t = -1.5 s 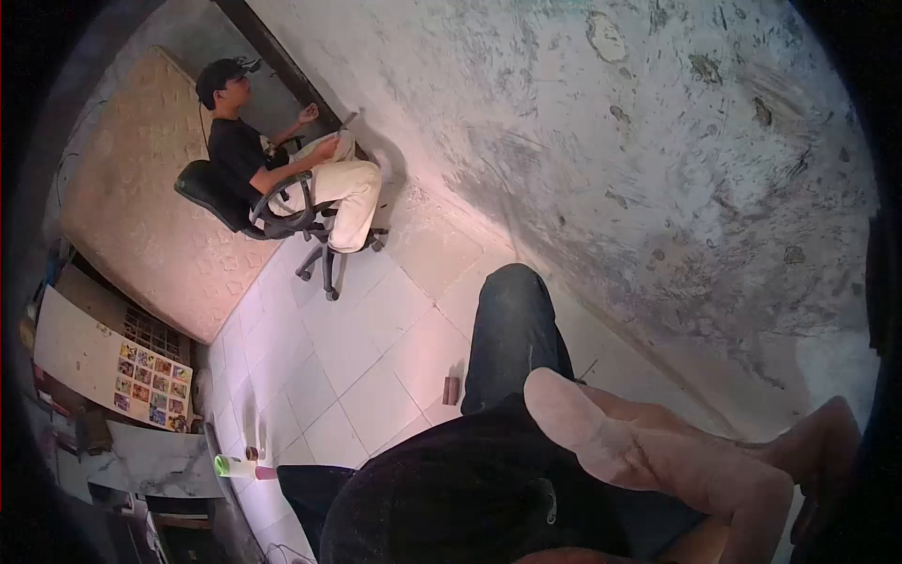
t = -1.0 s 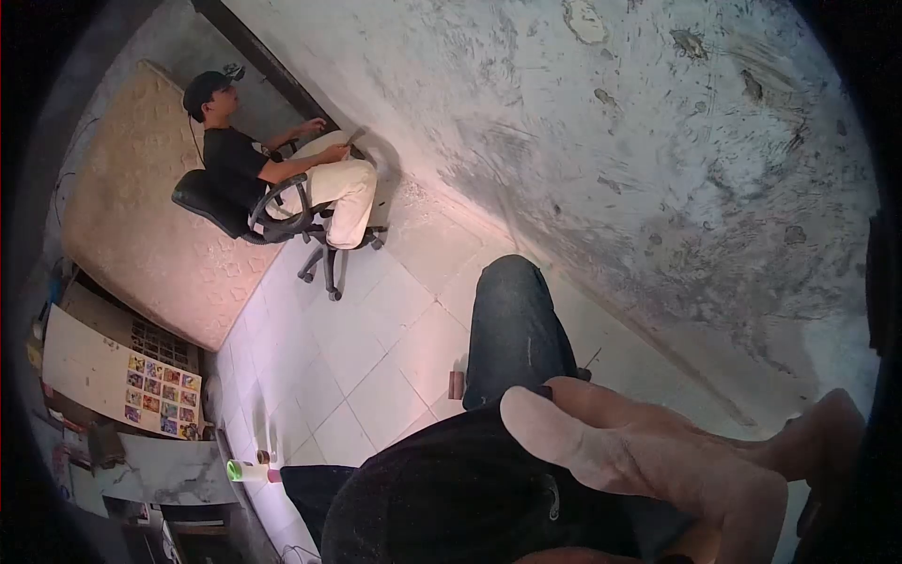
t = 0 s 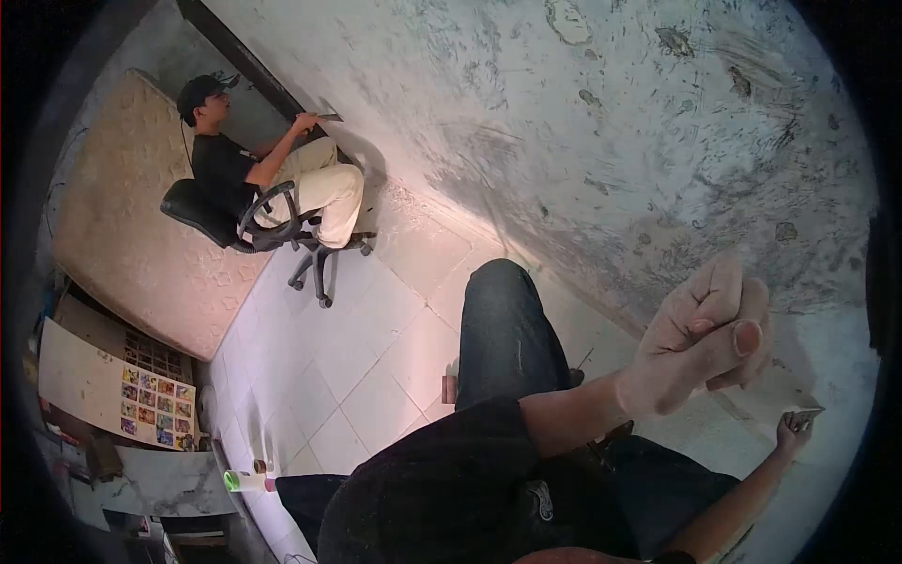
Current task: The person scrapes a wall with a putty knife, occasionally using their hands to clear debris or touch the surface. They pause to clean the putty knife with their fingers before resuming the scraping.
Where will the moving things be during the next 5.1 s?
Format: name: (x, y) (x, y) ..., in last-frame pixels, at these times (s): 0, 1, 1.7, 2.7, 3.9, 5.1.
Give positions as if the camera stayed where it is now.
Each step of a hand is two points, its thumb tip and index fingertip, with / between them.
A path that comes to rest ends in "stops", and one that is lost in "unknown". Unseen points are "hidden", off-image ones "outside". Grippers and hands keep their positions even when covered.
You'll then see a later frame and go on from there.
left hand: (741, 334)/(708, 327) (551, 461)/(716, 363) (493, 431)/(666, 245) (632, 175)/(573, 114) (599, 215)/(578, 160) (603, 267)/(606, 247)

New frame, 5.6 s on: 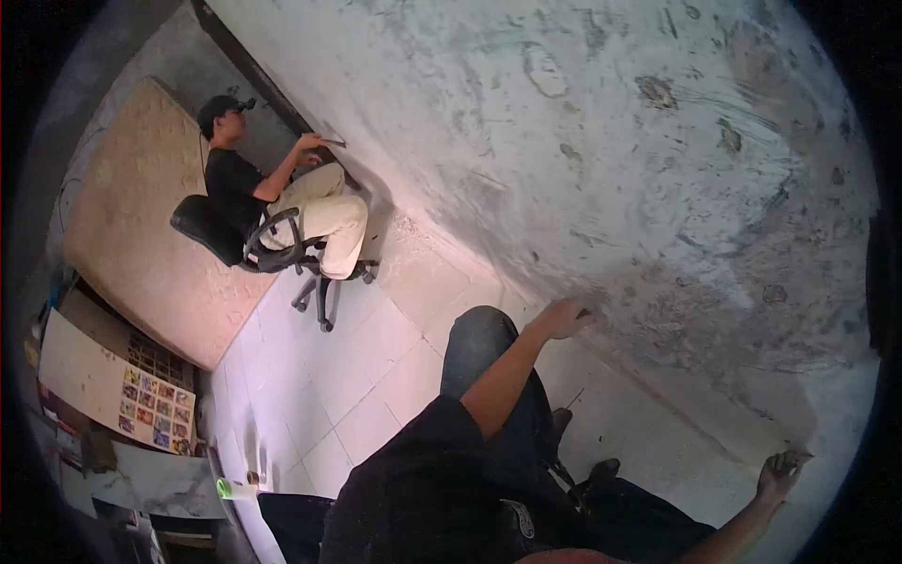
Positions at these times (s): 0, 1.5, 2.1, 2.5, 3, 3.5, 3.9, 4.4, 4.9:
left hand: (596, 319)/(589, 308) (596, 323)/(592, 324) (590, 320)/(599, 300) (582, 315)/(596, 295) (587, 317)/(598, 297) (589, 318)/(599, 290) (593, 325)/(592, 315) (595, 329)/(572, 327) (594, 333)/(577, 327)

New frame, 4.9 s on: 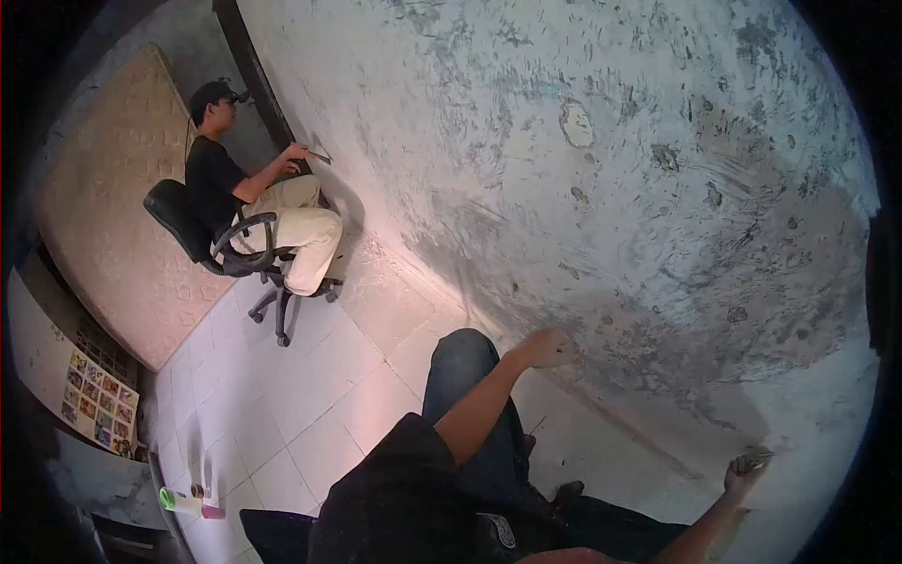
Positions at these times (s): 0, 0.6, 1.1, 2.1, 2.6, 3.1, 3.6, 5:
metal putty knife: (757, 457) (752, 468) (758, 464) (765, 453) (765, 451) (768, 453) (772, 456) (778, 453)
right hand: (770, 455)/(756, 457) (767, 474)/(756, 453) (774, 461)/(758, 459) (778, 456)/(765, 458) (781, 455)/(768, 459) (790, 480)/(778, 476) (779, 458)/(765, 454) (786, 459)/(772, 465)

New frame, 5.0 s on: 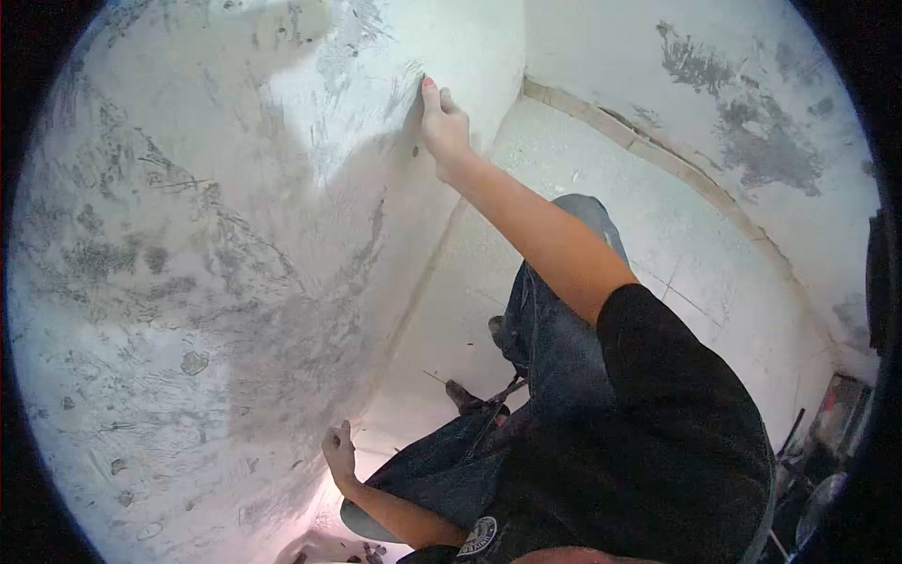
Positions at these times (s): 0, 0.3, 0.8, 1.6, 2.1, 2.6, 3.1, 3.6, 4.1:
metal putty knife: (423, 97) (422, 95) (414, 98) (420, 86) (418, 90) (421, 94) (432, 104) (437, 103) (398, 162)
right hand: (428, 84)/(446, 95) (431, 83)/(449, 95) (420, 87)/(439, 102) (426, 76)/(447, 91) (425, 80)/(447, 90) (434, 79)/(447, 95) (442, 91)/(448, 112) (445, 87)/(448, 111) (398, 154)/(401, 171)

